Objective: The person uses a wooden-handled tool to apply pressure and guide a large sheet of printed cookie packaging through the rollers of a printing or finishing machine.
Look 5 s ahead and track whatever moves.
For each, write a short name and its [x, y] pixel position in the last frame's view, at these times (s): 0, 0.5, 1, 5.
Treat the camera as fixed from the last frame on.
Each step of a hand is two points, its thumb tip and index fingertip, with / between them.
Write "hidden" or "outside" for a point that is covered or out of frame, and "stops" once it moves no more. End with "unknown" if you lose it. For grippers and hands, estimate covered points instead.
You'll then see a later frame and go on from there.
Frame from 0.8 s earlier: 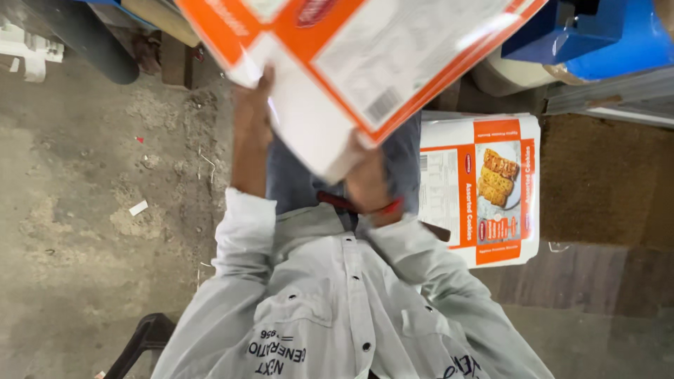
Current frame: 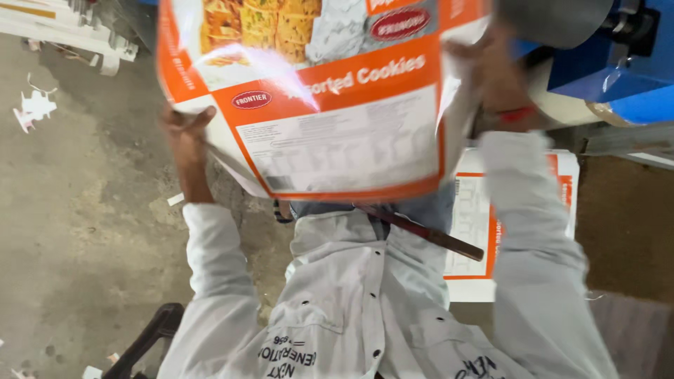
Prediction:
orange and white printed cookie packaging sheet: [326, 74] [367, 74] [370, 82] [582, 284]
left hand: [220, 108]/[202, 89] [232, 84]/[238, 57] [273, 91]/[269, 74] [552, 225]/[589, 190]
right hand: [476, 36]/[469, 20] [537, 186]/[538, 170] [447, 159]/[445, 139] [581, 340]/[576, 333]

